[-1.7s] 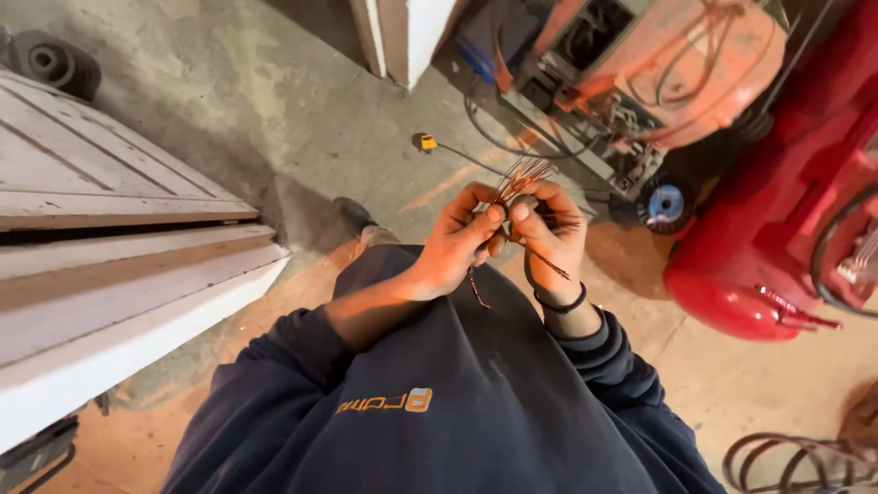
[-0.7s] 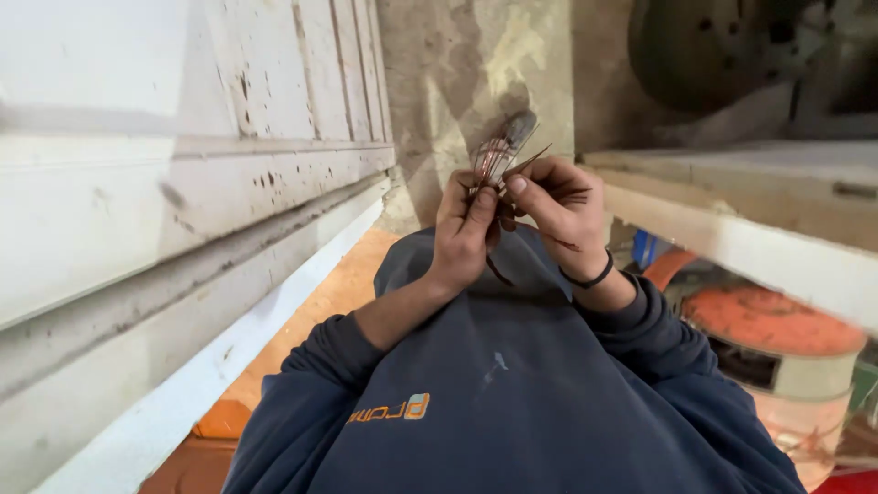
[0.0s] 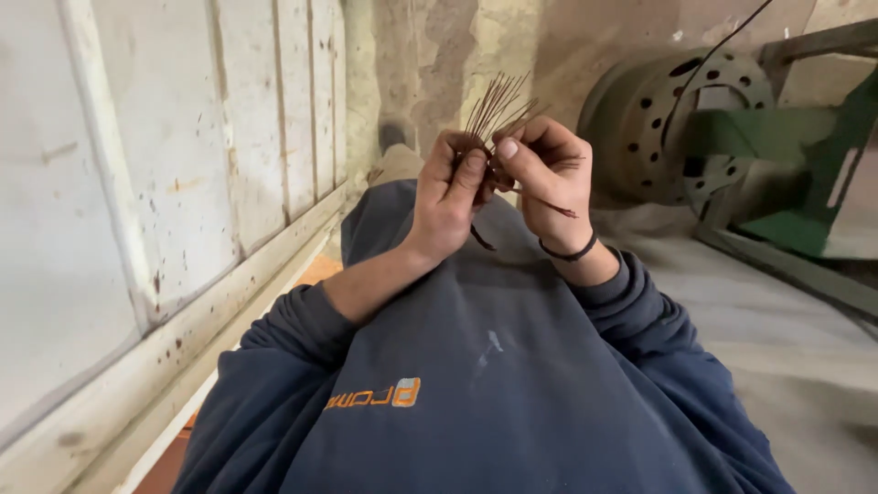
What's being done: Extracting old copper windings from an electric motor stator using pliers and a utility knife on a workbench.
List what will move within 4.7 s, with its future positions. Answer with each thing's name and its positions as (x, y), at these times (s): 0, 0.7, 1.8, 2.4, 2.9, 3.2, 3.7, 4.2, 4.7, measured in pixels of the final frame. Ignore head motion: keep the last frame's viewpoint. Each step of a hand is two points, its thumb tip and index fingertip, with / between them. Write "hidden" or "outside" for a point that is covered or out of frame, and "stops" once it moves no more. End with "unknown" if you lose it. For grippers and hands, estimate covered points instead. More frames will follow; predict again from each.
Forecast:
small bundle of copper wire strands with twisted ends: (487, 154) outside outside outside hidden hidden hidden outside outside
left hand: (477, 156)/(481, 156) outside outside unknown
right hand: (508, 144)/(506, 148) outside outside outside unknown

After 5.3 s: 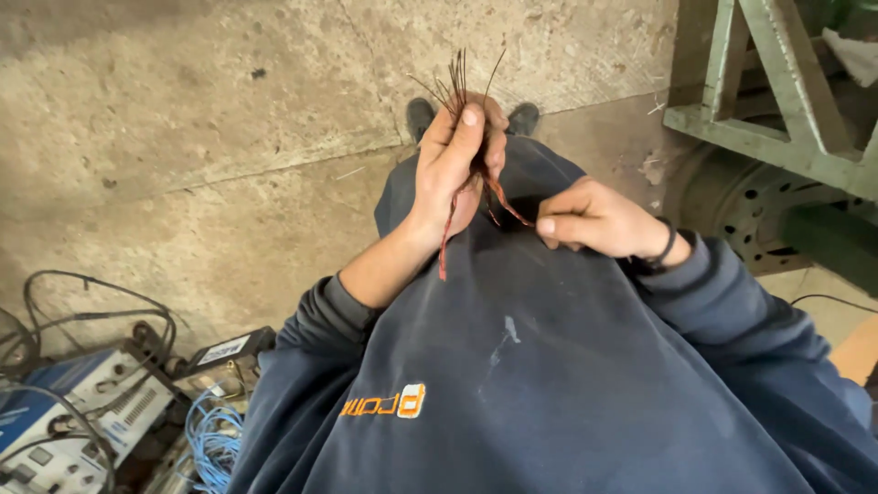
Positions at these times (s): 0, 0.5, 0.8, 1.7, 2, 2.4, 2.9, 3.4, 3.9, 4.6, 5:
small bundle of copper wire strands with twisted ends: (475, 158) (527, 158) (524, 156) (511, 154) (518, 158) (518, 163) (514, 165) (516, 166) (519, 171) (505, 164) (525, 166)
left hand: (474, 113)/(500, 120) (550, 131)/(553, 127) (532, 120)/(531, 110) (526, 120)/(525, 110) (521, 124)/(523, 116) (516, 125)/(520, 120) (519, 129)/(522, 129) (528, 134)/(523, 127) (532, 142)/(526, 126) (513, 123)/(522, 113) (544, 149)/(553, 117)
right hand: (545, 228)/(554, 247) (551, 124)/(561, 109) (555, 100)/(560, 101) (527, 102)/(541, 110) (539, 102)/(545, 113) (551, 107)/(557, 105) (549, 109)/(544, 75) (566, 109)/(571, 102) (522, 127)/(524, 128) (600, 160)/(607, 145) (570, 159)/(576, 158)

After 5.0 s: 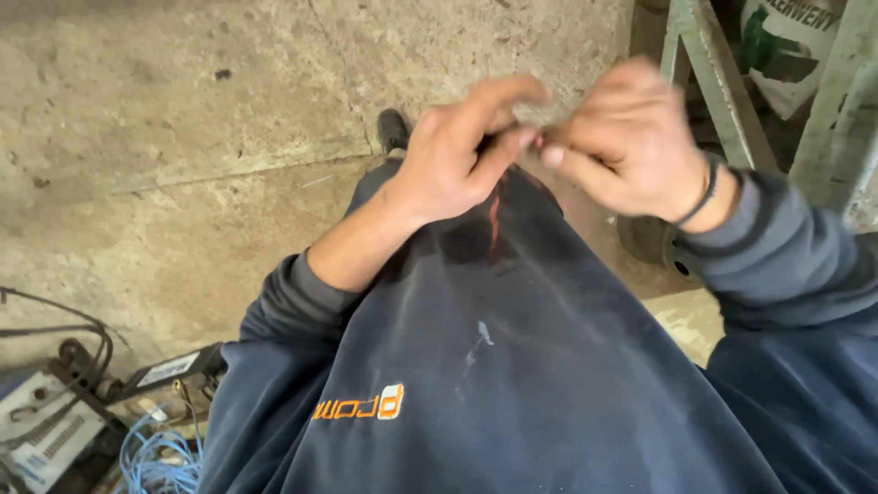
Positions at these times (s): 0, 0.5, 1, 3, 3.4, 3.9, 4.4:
small bundle of copper wire strands with twisted ends: (513, 158) (455, 151) (662, 2) hidden hidden hidden hidden
left hand: (532, 141)/(542, 110) (475, 123)/(479, 97) outside outside outside outside outside
right hand: (555, 152)/(558, 154) (504, 165)/(513, 141) (738, 49)/(745, 44) outside outside outside outside

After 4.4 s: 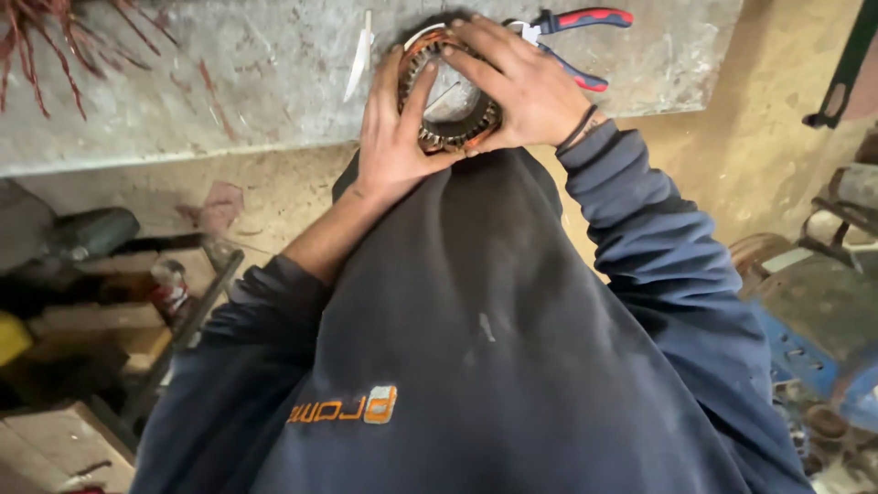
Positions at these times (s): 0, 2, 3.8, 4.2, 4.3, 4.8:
ring-shaped motor stator: (449, 88) hidden (426, 97) (417, 72) (413, 73) (400, 76)
red and blue cutting pliers: (562, 38) (509, 139) (468, 152) (486, 147) (495, 152) (539, 43)
right hand: (472, 150)/(454, 54) (529, 167)/(534, 123) (477, 184)/(481, 144) (505, 191)/(485, 191) (515, 185)/(489, 177) (502, 134)/(489, 77)

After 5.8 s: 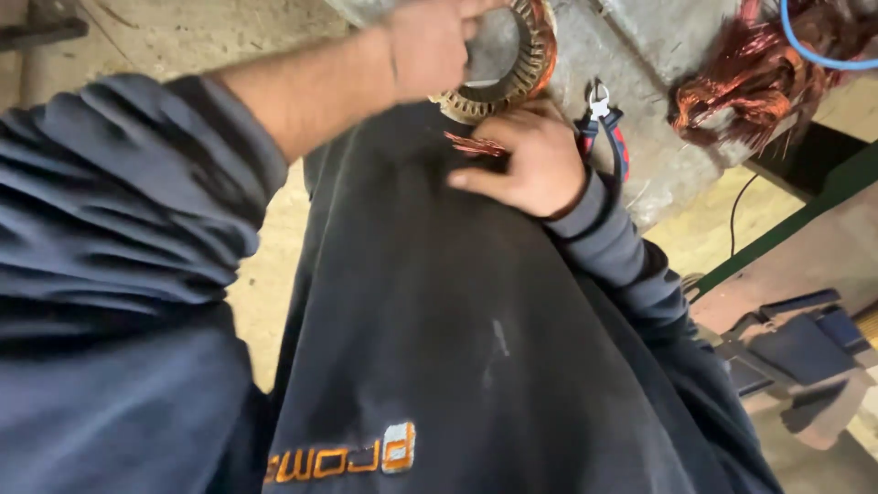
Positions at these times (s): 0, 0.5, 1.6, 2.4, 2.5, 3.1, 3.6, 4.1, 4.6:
ring-shaped motor stator: (491, 49) (490, 52) (489, 50) (480, 89) (485, 92) (500, 75) (500, 63) (500, 72) (499, 64)
red and blue cutting pliers: (602, 129) (602, 129) (593, 147) (456, 177) (464, 172) (476, 154) (484, 153) (476, 151) (493, 139)
thick clump of copper windings: (480, 145) hidden (486, 54) (484, 49) (484, 48) (487, 40) (476, 28) (455, 50) (449, 47)
left hand: (418, 82)/(439, 61) (465, 121)/(468, 111) (498, 122)/(483, 99) (485, 91)/(477, 69) (485, 90)/(474, 74) (480, 73)/(473, 64) (478, 79)/(468, 65) (460, 102)/(459, 90) (455, 105)/(485, 72)
right hand: (459, 181)/(483, 153) (489, 41)/(497, 101) (571, 160)/(616, 146) (438, 229)/(438, 165) (449, 225)/(446, 156) (484, 217)/(452, 144) (498, 214)/(455, 144) (476, 203)/(441, 150) (473, 176)/(482, 141)

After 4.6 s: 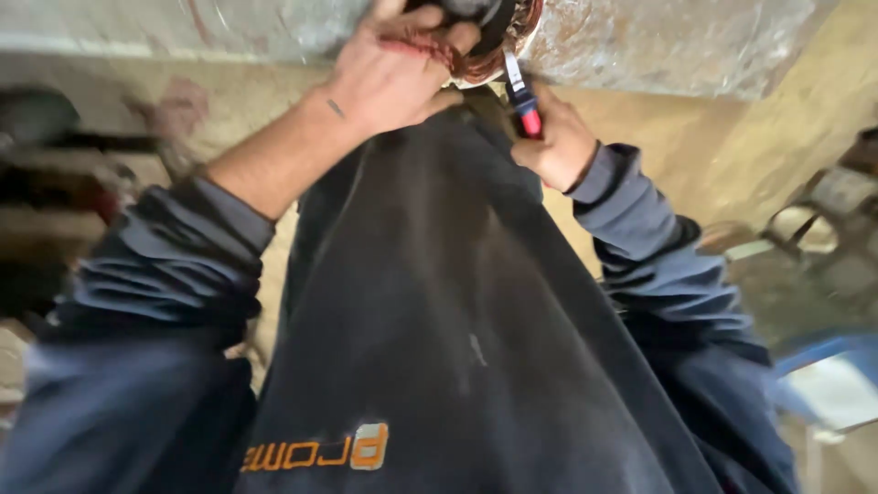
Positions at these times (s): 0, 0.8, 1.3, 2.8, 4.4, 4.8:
ring-shaped motor stator: (483, 27) (479, 20) (484, 23) (483, 35) (463, 6) (463, 6)
red and blue cutting pliers: (523, 99) (533, 115) (523, 96) (511, 107) hidden outside
thick clump of copper windings: (423, 48) (415, 55) (411, 64) (408, 69) (343, 113) (385, 151)
left hand: (461, 97)/(471, 48) (466, 69)/(469, 64) (460, 78)/(454, 72) (455, 74)/(447, 72) (411, 100)/(398, 93) (420, 122)/(406, 106)
right hand: (521, 146)/(514, 103) (561, 153)/(501, 128) (526, 148)/(508, 126) (511, 154)/(492, 114) (585, 80)/(619, 15) (423, 241)/(395, 162)

